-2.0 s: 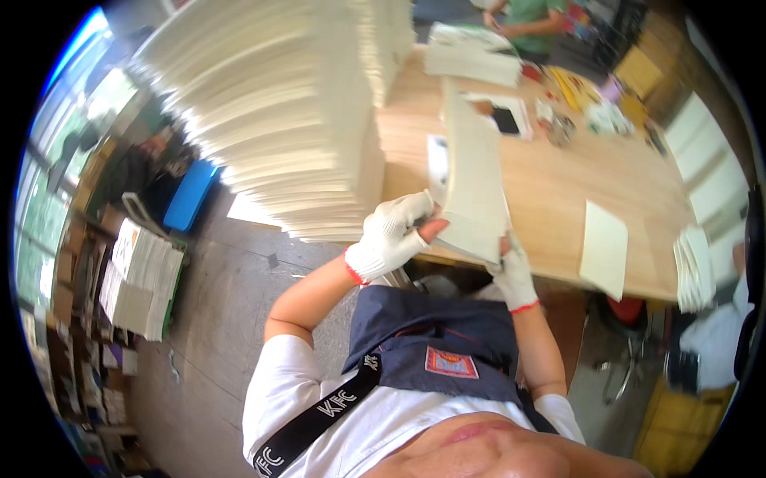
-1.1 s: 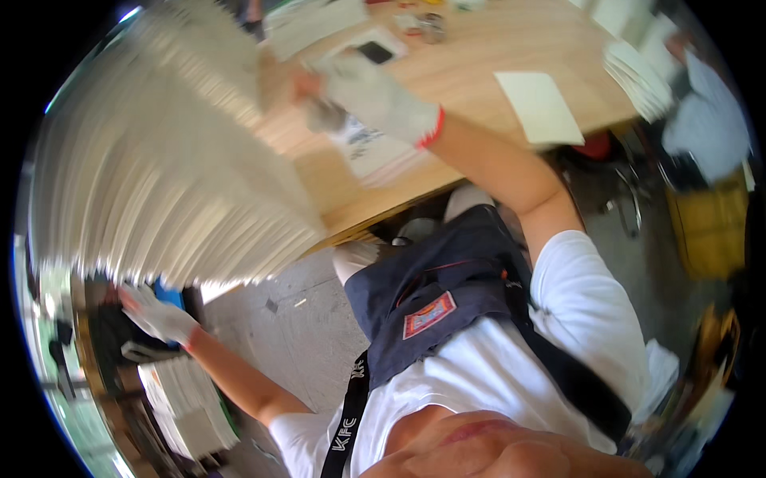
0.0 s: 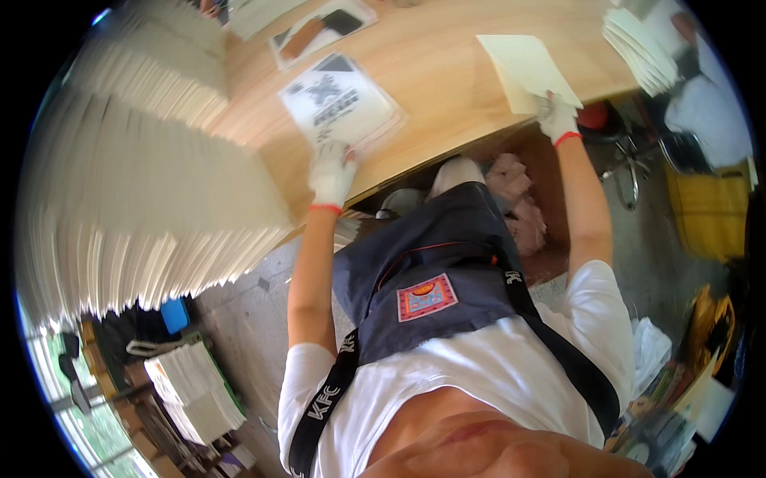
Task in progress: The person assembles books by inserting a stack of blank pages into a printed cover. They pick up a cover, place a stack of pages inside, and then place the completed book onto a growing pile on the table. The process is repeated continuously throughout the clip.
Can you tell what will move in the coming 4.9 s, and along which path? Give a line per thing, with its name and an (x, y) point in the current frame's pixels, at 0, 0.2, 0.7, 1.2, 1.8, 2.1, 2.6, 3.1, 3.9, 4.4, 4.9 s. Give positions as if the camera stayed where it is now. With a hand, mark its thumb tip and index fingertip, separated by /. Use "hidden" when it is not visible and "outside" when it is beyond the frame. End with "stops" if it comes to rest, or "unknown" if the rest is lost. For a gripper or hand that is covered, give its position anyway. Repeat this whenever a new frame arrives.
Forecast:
cream paper booklet: (522, 72) (517, 64) (406, 161) (386, 162) (374, 148) (352, 143) (351, 148) (353, 149) (275, 132) hidden hidden
clear printed plastic cover: (340, 109) (339, 110) (332, 107) (310, 117) (372, 145) (357, 146) (354, 151) (357, 154) (289, 121) hidden hidden
left hand: (351, 155)/(346, 146) (338, 155)/(339, 144) (320, 157)/(325, 146) (329, 168)/(323, 152) (404, 204)/(403, 196) (390, 208)/(394, 203) (362, 219)/(370, 218) (368, 217)/(366, 212) (302, 190)/(283, 198) unknown
right hand: (548, 91)/(545, 88) (551, 87)/(547, 84) (462, 176)/(456, 170) (439, 193)/(433, 186) (416, 185)/(407, 182) (405, 190)/(393, 190) (410, 190)/(405, 190) (441, 171)/(430, 158) (384, 121)/(379, 134) unknown

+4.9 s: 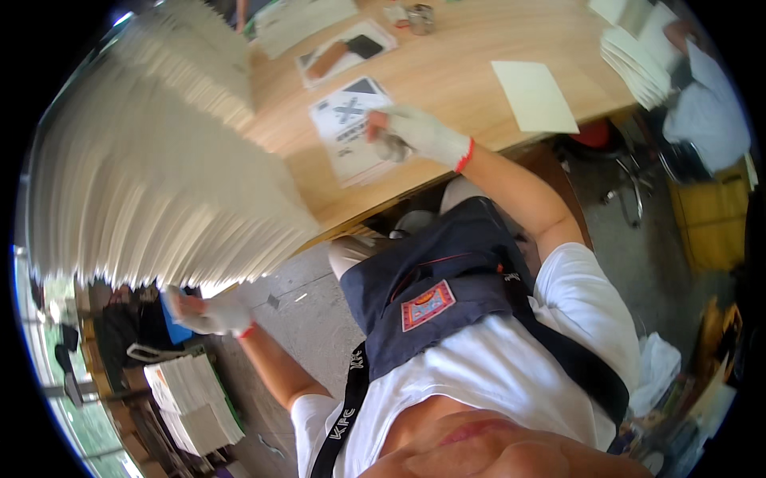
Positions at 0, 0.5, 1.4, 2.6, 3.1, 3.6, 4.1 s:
cream paper booklet: (535, 97) (530, 94) (431, 175) (370, 155) (367, 156) (364, 165) (368, 164)
clear printed plastic cover: (357, 129) (357, 132) (357, 130) (375, 159) (370, 159) stops
left hand: (186, 297)/(170, 291) (370, 186)/(362, 172) (352, 171)/(357, 163) (408, 215)/(411, 210) (379, 224)/(385, 223) (371, 235)/(367, 231) (361, 217)/(354, 220)
right hand: (376, 114)/(376, 138) (563, 117)/(558, 123) (487, 183)/(480, 174) (425, 190)/(413, 191) (397, 220)/(394, 214) (484, 188)/(479, 172) (425, 166)/(429, 158)

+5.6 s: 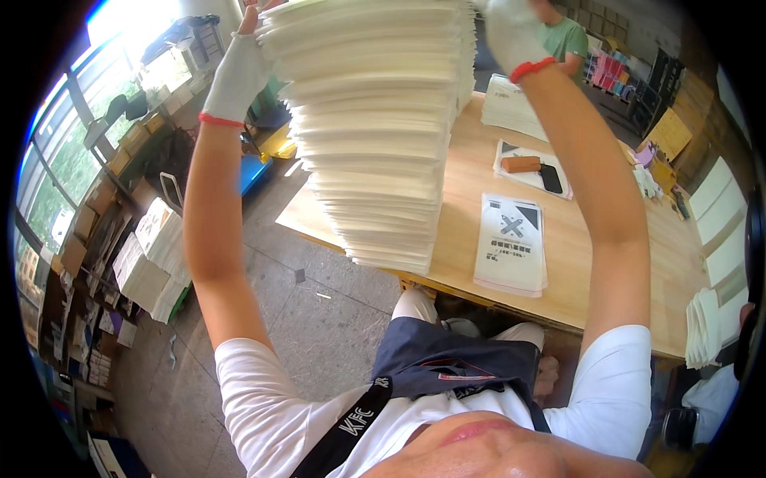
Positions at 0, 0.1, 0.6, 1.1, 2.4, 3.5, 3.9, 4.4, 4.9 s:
fanned stack of cream booklets: (703, 326) (703, 326) (703, 326) (703, 326) (699, 340) (695, 338) (691, 339) (679, 330) (656, 306)
cream paper booklet: hidden hidden hidden hidden hidden hidden hidden (683, 331) (660, 305)
left hand: (255, 14)/(287, 9) (250, 24)/(275, 20) (299, 169)/(253, 136) (505, 277)/(510, 254) (615, 346)/(630, 335) (617, 345)/(630, 335) (617, 345)/(631, 334) (620, 346)/(632, 335) (582, 359)/(596, 350)
right hand: outside outside (511, 109)/(502, 100) (580, 328)/(574, 323) (681, 370)/(680, 367) (676, 352)/(677, 351) (671, 354)/(670, 352) (650, 352)/(656, 350) (623, 347)/(630, 345)

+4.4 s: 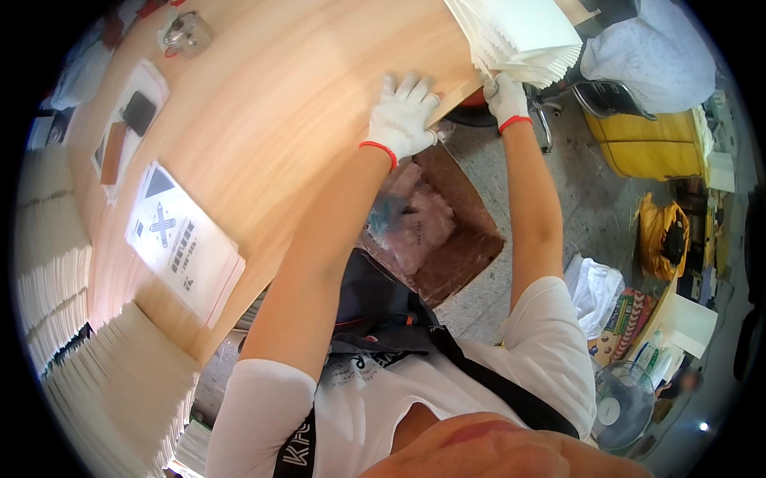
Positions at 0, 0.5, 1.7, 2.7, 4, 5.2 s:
fanned stack of cream booklets: (518, 30) (434, 40) (356, 113) stops
cream paper booklet: (527, 22) (447, 22) (378, 62) (288, 305) (244, 286) (216, 251)
clear printed plastic cover: (183, 244) (183, 244) (183, 244) (183, 239) (187, 233) (218, 259)
left hand: (433, 128)/(437, 99) (387, 223)/(394, 197) (291, 325)/(288, 313) (204, 286)/(199, 270) (277, 283)/(275, 272) (268, 307)/(272, 294)
right hand: (494, 77)/(500, 66) (439, 119)/(449, 104) (457, 121)/(448, 121) (344, 279)/(327, 269) (301, 302)/(293, 292) (278, 296)/(271, 292)

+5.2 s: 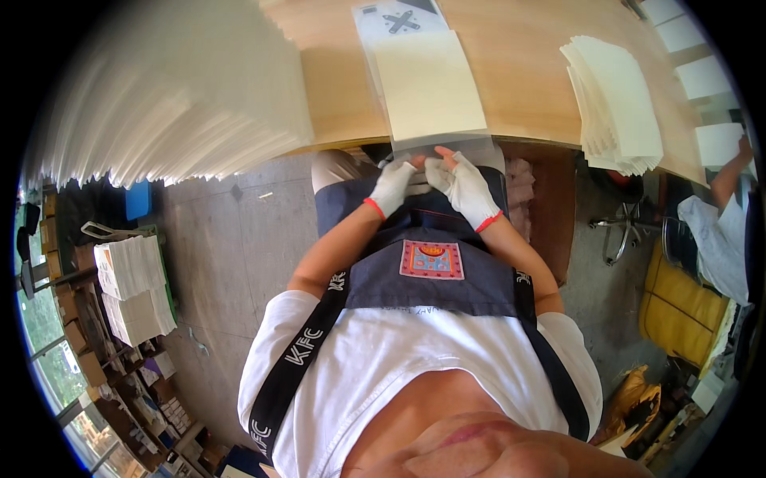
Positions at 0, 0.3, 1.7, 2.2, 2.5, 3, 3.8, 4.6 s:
cream paper booklet: (621, 98) (621, 98) (621, 98) (621, 98) (621, 98) (621, 98) (620, 114) (469, 131)
clear printed plastic cover: (401, 22) (401, 22) (401, 22) (401, 22) (401, 22) (401, 22) (401, 22) (423, 41)
left hand: (413, 160)/(420, 157) (389, 154)/(394, 157) (379, 120)/(379, 121) unknown
right hand: (450, 153)/(439, 149) (408, 162)/(408, 154) (478, 127)/(471, 139) unknown

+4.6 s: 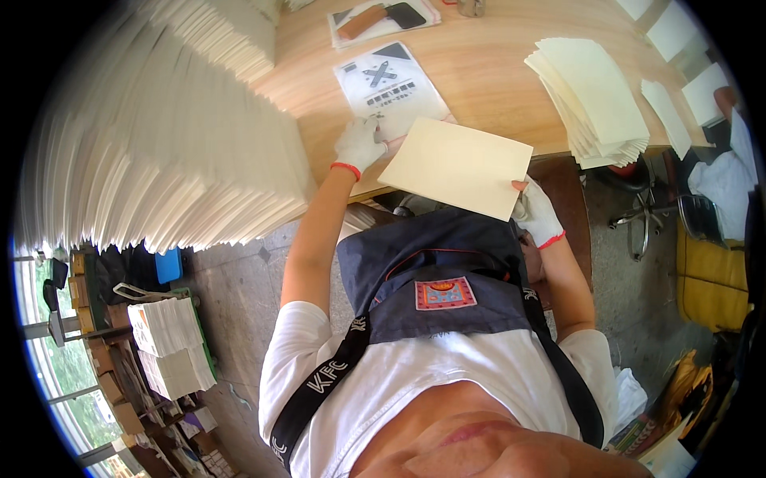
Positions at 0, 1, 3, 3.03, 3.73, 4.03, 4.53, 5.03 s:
cream paper booklet: (460, 166) (449, 160) (447, 164) (447, 165) (420, 149) (402, 137) stops
clear printed plastic cover: (390, 93) (383, 94) (377, 113) (376, 113) (418, 147) (406, 142) stops
left hand: (373, 140)/(375, 129) (366, 143)/(377, 129) (379, 162)/(362, 141) (382, 161)/(358, 144) (438, 211)/(439, 201) (414, 209)/(419, 204) (392, 210)/(398, 213) (391, 206)/(391, 203)
right hand: (512, 176)/(504, 166) (494, 188)/(493, 178) (492, 198)/(486, 195) (491, 200)/(486, 197) (454, 192)/(445, 188) (441, 195)/(428, 194) (463, 192)/(459, 189) (475, 185)/(471, 168)

